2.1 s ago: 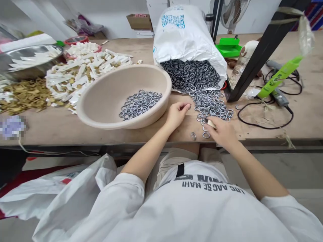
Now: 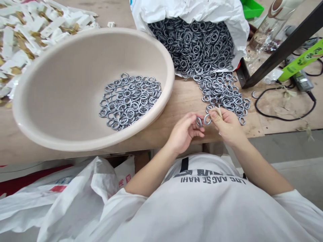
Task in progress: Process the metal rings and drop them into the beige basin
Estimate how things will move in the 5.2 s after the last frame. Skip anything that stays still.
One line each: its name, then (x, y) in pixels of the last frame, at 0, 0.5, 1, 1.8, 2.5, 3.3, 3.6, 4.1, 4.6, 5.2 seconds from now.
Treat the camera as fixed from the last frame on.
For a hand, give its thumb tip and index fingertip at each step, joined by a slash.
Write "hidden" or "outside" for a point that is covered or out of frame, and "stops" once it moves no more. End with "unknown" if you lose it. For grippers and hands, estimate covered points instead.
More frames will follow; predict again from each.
small knife with cream handle: (220, 113) (216, 121) (208, 127) (210, 106) (222, 127) (212, 119) (208, 110) (217, 117) (206, 130) (213, 104)
metal ring: (207, 120) (207, 123) (204, 122) (190, 121) hidden hidden hidden hidden hidden hidden
metal ring: hidden hidden hidden hidden (206, 125) (205, 130) (197, 124) hidden hidden hidden
metal ring: hidden hidden hidden hidden hidden hidden hidden (205, 124) (203, 123) (198, 126)
bunch of metal rings: hidden hidden hidden (188, 125) hidden hidden (195, 130) (202, 132) (200, 134) (195, 135)
left hand: (199, 115)/(203, 119) (208, 116)/(207, 128) (204, 114)/(202, 128) (193, 111)/(194, 115) (204, 117)/(205, 129) (205, 119)/(203, 136) (196, 117)/(200, 119) (206, 117)/(205, 129) (202, 113)/(202, 128) (198, 119)/(201, 120)
right hand: (211, 112)/(209, 120) (207, 123)/(204, 118) (206, 132)/(212, 138) (210, 108)/(211, 109) (206, 131)/(209, 121) (212, 122)/(214, 129) (210, 111)/(211, 110) (205, 120)/(205, 121) (204, 134)/(209, 136) (214, 106)/(218, 105)

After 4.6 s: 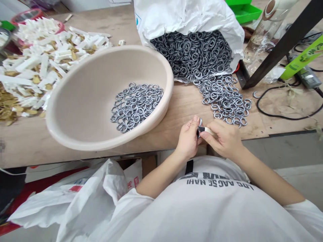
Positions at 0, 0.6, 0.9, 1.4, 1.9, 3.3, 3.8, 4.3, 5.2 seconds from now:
small knife with cream handle: (204, 130) (213, 105) (211, 116) (211, 124) (205, 130) (208, 123) (203, 128) (207, 102) (207, 124)
metal ring: hidden hidden (202, 117) (203, 123) (200, 124) hidden hidden hidden hidden
metal ring: hidden hidden hidden hidden hidden (200, 122) (198, 123) (197, 130) hidden
bunch of metal rings: (198, 134) (194, 135) (196, 129) (200, 136) (198, 136) (198, 134) (197, 136) (194, 142) (199, 137)
left hand: (198, 114)/(200, 129) (196, 119)/(200, 121) (194, 114)/(200, 122) (201, 118)/(203, 130) (201, 116)/(200, 130) (199, 117)/(202, 129) (197, 116)/(197, 132) (198, 125)/(201, 138) (197, 118)/(201, 130)
right hand: (202, 134)/(208, 136) (214, 107)/(218, 106) (202, 115)/(204, 121) (201, 125)/(202, 119) (200, 134)/(208, 135) (198, 127)/(202, 119) (201, 131)/(210, 137) (202, 105)/(208, 104) (198, 128)/(198, 121)

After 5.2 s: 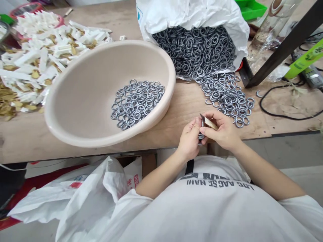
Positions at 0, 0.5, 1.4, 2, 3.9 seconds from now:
small knife with cream handle: (209, 122) (204, 131) (212, 110) (210, 122) (215, 90)
metal ring: hidden hidden (202, 116) (199, 123) hidden
bunch of metal rings: (201, 136) (198, 137) (195, 131) (196, 137) hidden
left hand: (200, 115)/(203, 128) (196, 113)/(199, 129) (194, 113)/(197, 122) (201, 118)/(198, 129) unknown
right hand: (200, 126)/(200, 119) (200, 134)/(207, 134) (203, 111)/(203, 119) (206, 125)/(205, 128) (208, 96)/(212, 92)

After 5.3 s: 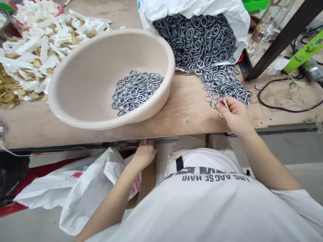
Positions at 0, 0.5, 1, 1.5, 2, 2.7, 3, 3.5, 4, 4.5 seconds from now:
small knife with cream handle: (226, 104) (218, 109) (214, 109) (219, 101) (208, 116) (208, 116) (210, 108) (214, 95) (215, 107) (210, 112)
metal ring: (220, 102) (208, 112) (204, 112) (208, 112) (206, 110) (205, 110) (203, 109) (193, 105) hidden hidden
left hand: (158, 148)/(156, 142) (208, 110)/(208, 117) (202, 102)/(207, 115) (209, 101)/(206, 118) (204, 99)/(203, 116) (203, 101)/(203, 117) (203, 100)/(202, 116) (195, 99)/(198, 101) (204, 101)/(205, 114) (202, 96)/(201, 116)
right hand: (217, 104)/(217, 108) (210, 110)/(208, 114) (206, 109)/(203, 106) (212, 105)/(209, 109) (205, 118)/(216, 125) (206, 119)/(216, 126) (210, 107)/(216, 117) (208, 98)/(209, 102) (206, 106)/(204, 106) (207, 114)/(215, 121)

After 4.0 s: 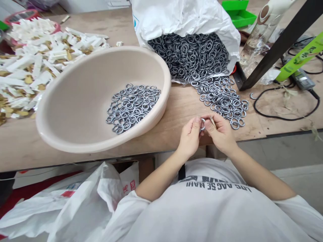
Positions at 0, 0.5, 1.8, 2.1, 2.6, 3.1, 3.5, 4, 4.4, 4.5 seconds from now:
small knife with cream handle: (212, 122) (208, 126) (199, 96) (210, 105) (203, 117) (201, 128) (207, 117) (208, 99) (213, 116) (213, 116)
metal ring: (202, 124) (200, 124) (192, 123) hidden hidden hidden hidden hidden hidden hidden
metal ring: hidden hidden hidden (201, 111) (199, 116) (196, 122) (201, 129) (188, 123) hidden hidden
left hand: (201, 117)/(203, 129) (199, 112)/(200, 131) (191, 117)/(194, 116) (185, 109)/(188, 116) (198, 113)/(198, 124) (194, 112)/(196, 126) (201, 118)/(200, 132) (188, 115)/(193, 115) (205, 115)/(204, 120) (202, 115)/(202, 120)
right hand: (203, 122)/(201, 120) (205, 129)/(213, 135) (198, 99)/(204, 98) (199, 104)/(201, 111) (198, 121)/(200, 115) (199, 131)/(207, 135) (207, 119)/(213, 126) (203, 102)/(206, 103) (201, 119)/(207, 124) (202, 119)/(208, 123)

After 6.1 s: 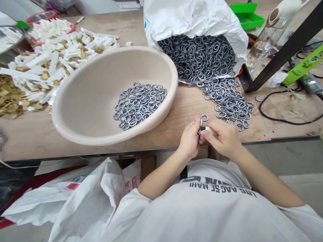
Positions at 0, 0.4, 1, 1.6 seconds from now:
small knife with cream handle: (205, 128) (212, 114) (205, 116) (214, 116)
metal ring: (201, 123) (199, 132) hidden hidden
metal ring: (204, 118) (204, 118) (204, 123) (204, 129)
left hand: (198, 113)/(200, 130) (199, 123)/(199, 141) (188, 114)/(188, 122) (200, 122)/(202, 135)
right hand: (202, 133)/(209, 138) (208, 117)/(211, 118) (204, 118)/(206, 119) (205, 120)/(203, 122)

